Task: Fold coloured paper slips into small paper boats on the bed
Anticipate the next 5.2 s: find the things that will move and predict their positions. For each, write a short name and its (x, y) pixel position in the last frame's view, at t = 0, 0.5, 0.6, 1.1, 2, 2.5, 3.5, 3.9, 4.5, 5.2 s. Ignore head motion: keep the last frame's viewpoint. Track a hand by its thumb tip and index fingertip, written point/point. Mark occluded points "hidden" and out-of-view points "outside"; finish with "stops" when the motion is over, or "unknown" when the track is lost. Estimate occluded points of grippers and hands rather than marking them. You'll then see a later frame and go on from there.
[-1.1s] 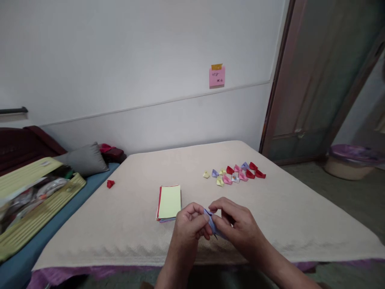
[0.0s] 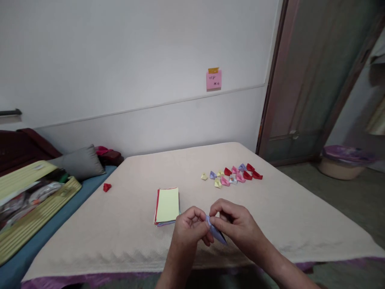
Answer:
lavender folded paper: (215, 229) (217, 230) (217, 230) (216, 233) (216, 235) (215, 232) (213, 240) (210, 240) (215, 221) (211, 206)
left hand: (212, 219)/(207, 221) (212, 218)/(208, 221) (212, 218)/(208, 221) (211, 221)/(208, 223) (212, 222)/(209, 225) (209, 220)/(208, 223) (211, 221)/(206, 217) (212, 220)/(204, 216) (195, 207)/(196, 206) (201, 204)/(198, 204)
right hand: (212, 218)/(213, 221) (213, 217)/(214, 225) (213, 217)/(216, 225) (214, 217)/(216, 225) (215, 217)/(217, 228) (215, 221)/(214, 228) (212, 227)/(213, 224) (209, 222)/(211, 225) (219, 204)/(224, 210) (221, 197)/(226, 201)

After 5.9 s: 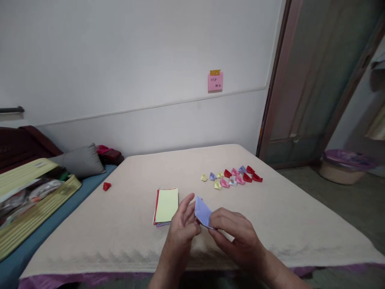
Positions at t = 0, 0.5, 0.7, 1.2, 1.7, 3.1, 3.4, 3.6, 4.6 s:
lavender folded paper: (203, 213) (203, 214) (206, 219) (206, 221) (208, 221) (205, 213) (204, 211) stops
left hand: (203, 226)/(195, 195) (210, 223)/(207, 203) (211, 222)/(212, 206) (207, 214)/(200, 206) (207, 215)/(202, 214) (199, 215)/(200, 216) (204, 219)/(199, 218) (205, 217)/(194, 216) (198, 211)/(187, 202)
right hand: (213, 228)/(209, 236) (212, 216)/(211, 222) (212, 213)/(211, 220) (213, 218)/(214, 215) (212, 213)/(215, 215) (215, 215)/(210, 221) (215, 213)/(211, 217) (213, 212)/(212, 203) (211, 210)/(214, 215)

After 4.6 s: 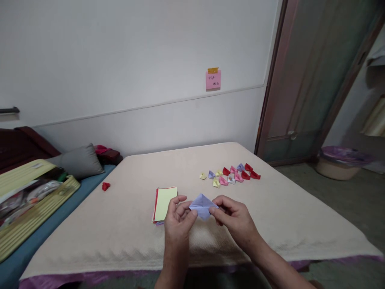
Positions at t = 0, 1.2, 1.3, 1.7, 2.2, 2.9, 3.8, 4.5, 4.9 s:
lavender folded paper: (203, 206) (204, 206) (202, 206) (213, 225) (209, 223) (204, 215) (205, 215) (207, 217) (208, 218)
left hand: (197, 208)/(185, 200) (201, 210)/(191, 200) (198, 208)/(187, 198) (206, 219)/(198, 197) (203, 213)/(195, 200) (194, 202)/(202, 207) (203, 209)/(206, 211) (203, 213)/(203, 207) (203, 214)/(204, 208)
right hand: (209, 207)/(212, 212) (205, 210)/(211, 215) (206, 209)/(209, 213) (211, 213)/(210, 204) (217, 206)/(207, 204) (214, 216)/(211, 216) (212, 205)/(207, 204) (211, 210)/(207, 208) (208, 213)/(208, 212)

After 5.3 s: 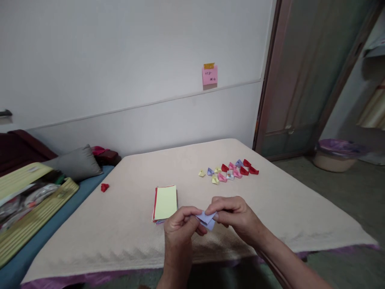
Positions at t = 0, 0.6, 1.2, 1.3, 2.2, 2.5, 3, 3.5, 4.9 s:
lavender folded paper: (207, 219) (205, 213) (206, 213) (206, 213) (204, 211) (202, 207) (202, 209) (198, 205) outside
left hand: (199, 216)/(201, 213) (204, 217)/(197, 215) (206, 214)/(195, 202) (206, 215)/(198, 203) (196, 207)/(198, 209) (204, 210)/(204, 210) (208, 213)/(208, 219) (199, 209)/(200, 217) outside
right hand: (213, 216)/(207, 214) (218, 213)/(212, 222) (211, 211)/(212, 213) (211, 209)/(212, 214) (210, 205)/(214, 209) (212, 201)/(216, 209) (209, 205)/(211, 213) (210, 204)/(210, 206) unknown

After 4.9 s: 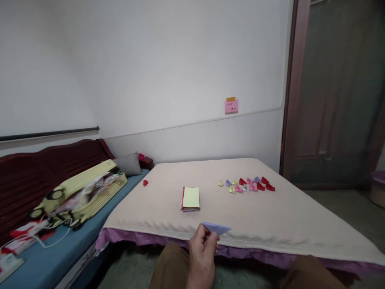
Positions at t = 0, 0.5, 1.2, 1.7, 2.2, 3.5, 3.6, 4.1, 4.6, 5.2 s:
lavender folded paper: (217, 230) (231, 288) (238, 282) (238, 282) outside (241, 284) (241, 286) (238, 284) (236, 277) (237, 282)
left hand: (213, 230)/(216, 239) outside/(229, 287) outside outside outside outside/(233, 272) outside/(235, 278) (230, 273)/(227, 268) (229, 274)/(226, 266) (232, 278)/(225, 260)

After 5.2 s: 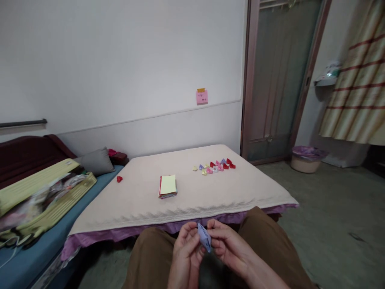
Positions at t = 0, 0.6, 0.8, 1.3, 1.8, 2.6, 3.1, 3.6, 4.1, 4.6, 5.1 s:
left hand: (200, 235)/(196, 225) (207, 239)/(203, 235) (206, 238)/(202, 234) (199, 237)/(204, 235) (201, 238)/(208, 236) (200, 240)/(207, 237) (201, 240)/(207, 235) (199, 240)/(205, 239) (200, 240)/(205, 240) (201, 241)/(206, 239) (199, 240)/(204, 236)

